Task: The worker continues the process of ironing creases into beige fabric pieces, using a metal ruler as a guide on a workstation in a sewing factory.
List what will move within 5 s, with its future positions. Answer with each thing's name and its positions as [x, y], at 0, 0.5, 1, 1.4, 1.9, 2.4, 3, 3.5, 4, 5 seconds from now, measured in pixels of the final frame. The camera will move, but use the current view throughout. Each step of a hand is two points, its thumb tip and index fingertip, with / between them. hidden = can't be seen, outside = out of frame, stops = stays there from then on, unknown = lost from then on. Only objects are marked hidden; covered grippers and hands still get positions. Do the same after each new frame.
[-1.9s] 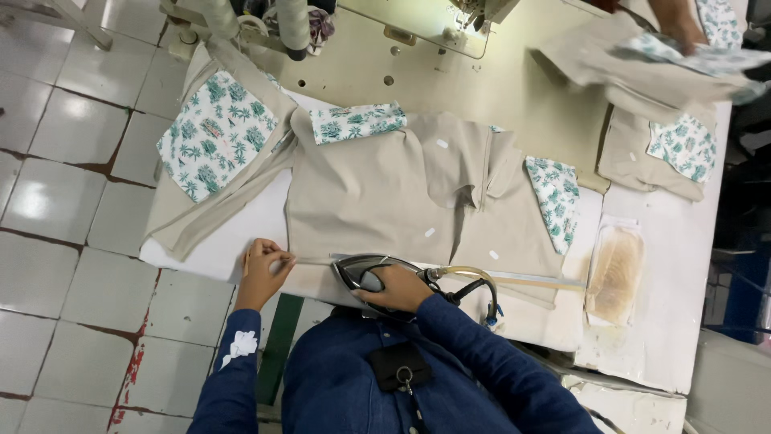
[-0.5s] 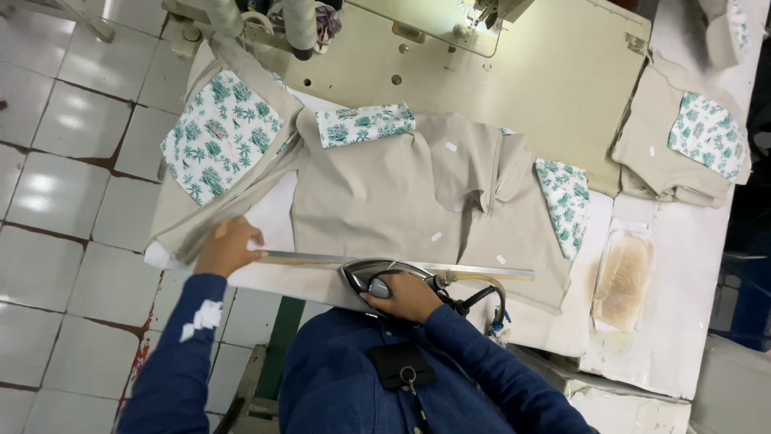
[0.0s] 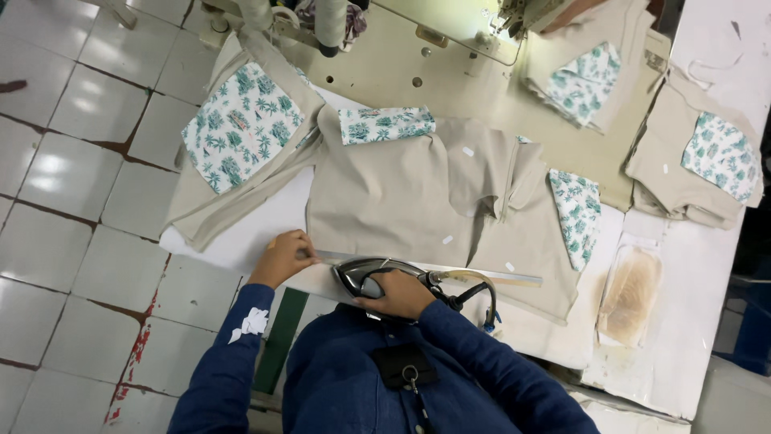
black and steel steam iron: [383, 283] [372, 279] [341, 273] [325, 270] [446, 301] [609, 337] [638, 314] stops
long metal ruler: [416, 266] [418, 270] [410, 268] [410, 268] [411, 269] [415, 274] [464, 295] [462, 306] [473, 310] [473, 310]
beige shorts with floral pockets: [448, 207] [448, 207] [448, 207] [448, 207] [448, 207] [448, 207] [448, 207] [455, 214] [452, 228] [474, 234]
left hand: [319, 261]/[313, 261] [317, 256]/[310, 256] [261, 230]/[260, 220] [213, 306]/[212, 301] [379, 246]/[384, 236] [433, 276]/[427, 275] [470, 302]/[458, 288] [376, 152]/[340, 96] [379, 249]/[378, 237] [368, 298]/[373, 300]
right hand: [352, 302]/[369, 290] [339, 293]/[356, 281] [311, 287]/[330, 276] [287, 286]/[300, 264] [422, 295]/[432, 288] [633, 308]/[621, 328] [488, 305]/[477, 288] [492, 330]/[499, 306] [428, 198]/[424, 186] [472, 174]/[490, 166]

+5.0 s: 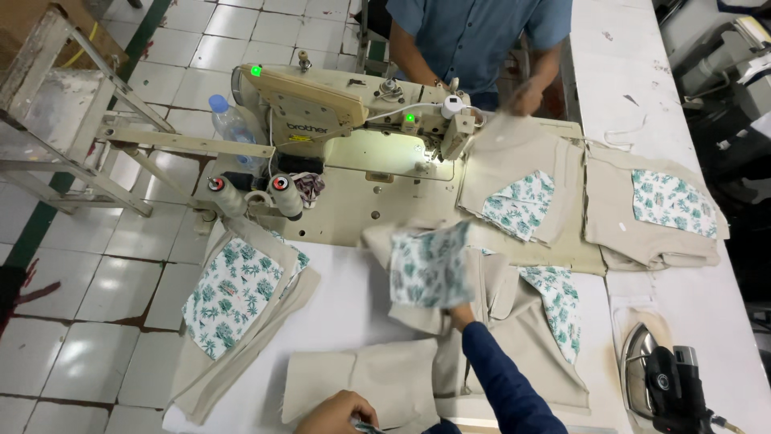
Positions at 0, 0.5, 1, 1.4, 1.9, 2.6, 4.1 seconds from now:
beige shorts with floral pockets: [464, 332] [458, 332] [459, 333] [457, 335] [491, 343] [529, 297] [435, 297]
left hand: [368, 433]/outside [378, 426]/[376, 416] [354, 397]/[364, 398] [358, 396]/[366, 397] outside/[493, 429] [421, 226]/[407, 203] [326, 336]/[305, 338]
right hand: [445, 274]/[462, 260] [430, 294]/[467, 253] [439, 284]/[436, 281] [466, 226]/[460, 230] [506, 392]/[478, 395] [701, 417]/[684, 404] [567, 353]/[578, 353]

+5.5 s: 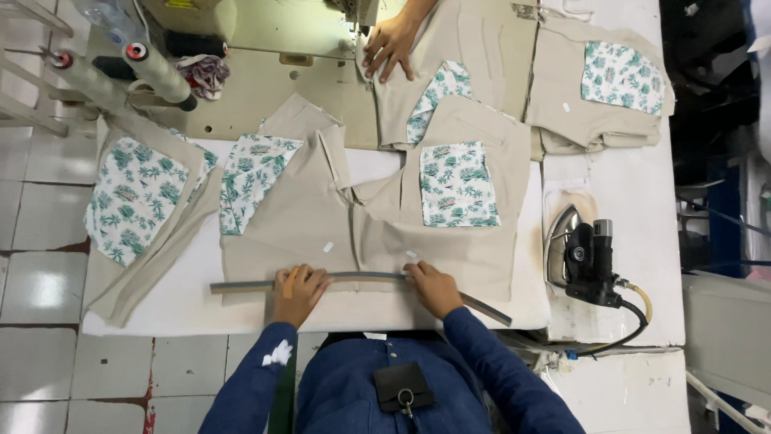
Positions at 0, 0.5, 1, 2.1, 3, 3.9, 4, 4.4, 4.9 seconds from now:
black and steel steam iron: [578, 253] [578, 253] [578, 253] [566, 317] [448, 309] [387, 298] [383, 298] [372, 297] [360, 299]
long metal ruler: [361, 277] [405, 268] [406, 268] [397, 267] [395, 273] [385, 275] [383, 274] [382, 274] [358, 274]
left hand: [331, 283]/[322, 274] [406, 294]/[408, 281] [481, 295]/[477, 292] [482, 293]/[487, 293] [388, 285]/[382, 283] [351, 285]/[331, 276] [333, 293]/[324, 284] [324, 286]/[319, 284] [280, 287]/[281, 283]
right hand: [411, 280]/[407, 270] [497, 296]/[501, 286] [493, 307]/[495, 287] [550, 313]/[558, 316] [423, 321]/[435, 313] [352, 312]/[372, 305] [352, 311]/[373, 304] [337, 312]/[361, 306] [329, 312]/[352, 306]

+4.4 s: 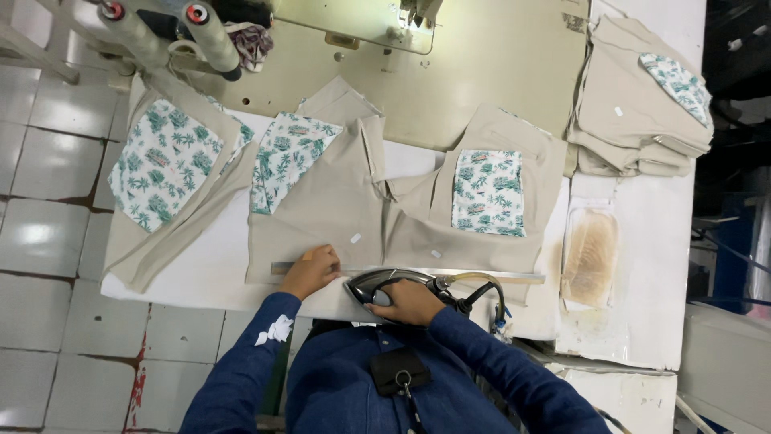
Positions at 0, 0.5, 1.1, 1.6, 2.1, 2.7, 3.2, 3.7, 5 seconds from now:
black and steel steam iron: [395, 294] [385, 295] [362, 297] [319, 291] [270, 284] [247, 280] [411, 299] [598, 300] [599, 279]
long metal ruler: [407, 272] [388, 270] [346, 271] [346, 270] [349, 269] [349, 269] [347, 269] [368, 261] [385, 289]
left hand: [341, 275]/[336, 272] [298, 271]/[298, 267] [298, 275]/[289, 275] [265, 279]/[257, 275] [232, 253]/[236, 258] [141, 325]/[146, 319] [338, 251]/[341, 249] [393, 273]/[385, 259] [358, 264]/[351, 244]
right hand: [360, 305]/[381, 300] [353, 304]/[373, 300] [339, 316]/[360, 310] [287, 306]/[311, 300] [233, 302]/[262, 289] [201, 304]/[230, 287] [380, 293]/[396, 289] [606, 265]/[600, 290] [426, 261]/[428, 252]

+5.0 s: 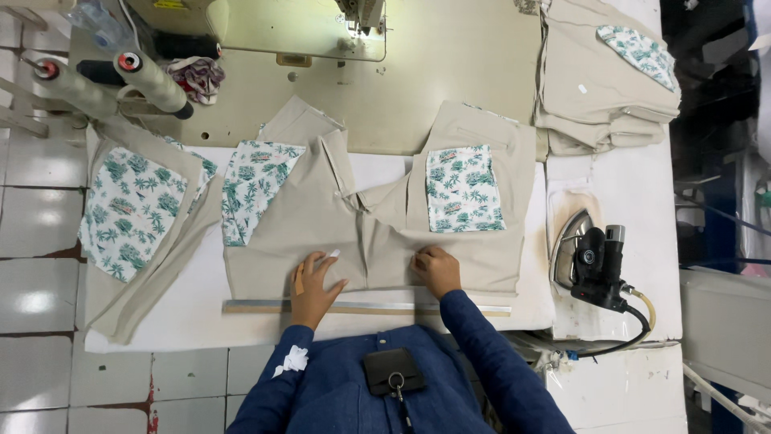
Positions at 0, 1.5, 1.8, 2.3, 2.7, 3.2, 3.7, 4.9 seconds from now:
beige shorts with floral pockets: [373, 235] [373, 235] [373, 235] [374, 240] [384, 222] [386, 205] [320, 198] [386, 205]
left hand: [346, 281]/[336, 261] [340, 280]/[321, 257] [325, 191]/[319, 184] [288, 169]/[280, 159] [318, 117]/[315, 108] [294, 133]/[282, 123] [234, 109]/[233, 115] [340, 253]/[335, 246]
right hand: [415, 266]/[416, 257] [345, 243]/[349, 243] [300, 292]/[296, 282] [464, 184]/[466, 145] [489, 140]/[492, 126] [504, 161]/[509, 142] [443, 148]/[443, 121] [487, 246]/[494, 235]

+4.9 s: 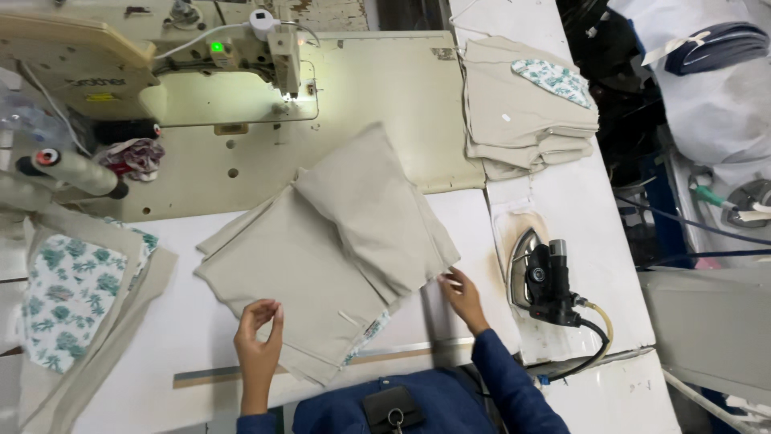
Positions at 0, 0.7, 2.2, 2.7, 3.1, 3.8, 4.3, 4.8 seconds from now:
black and steel steam iron: [538, 276] [467, 284] [541, 281] stops
long metal ruler: [352, 359] [352, 359] [352, 359] [352, 359] [352, 359] [301, 368] [303, 367] [283, 375]
beige shorts with floral pockets: [331, 253] [323, 262] [358, 244] [418, 423] outside hidden hidden hidden
beige shorts with floral pockets: [78, 307] [78, 307] [78, 307] [78, 307] [78, 307] [78, 307] [99, 297] [90, 341]
left hand: [279, 311]/[274, 303] [284, 338]/[254, 338] [355, 329]/[357, 312] [312, 316]/[316, 308] [314, 317]/[317, 303] [198, 365]/[199, 354] [81, 362]/[77, 358] [256, 341]/[254, 314]
right hand: [439, 279]/[447, 267] [452, 265]/[464, 279] [402, 291]/[396, 296] outside outside [312, 364]/[313, 366] [329, 359]/[320, 346] [238, 372]/[234, 351]

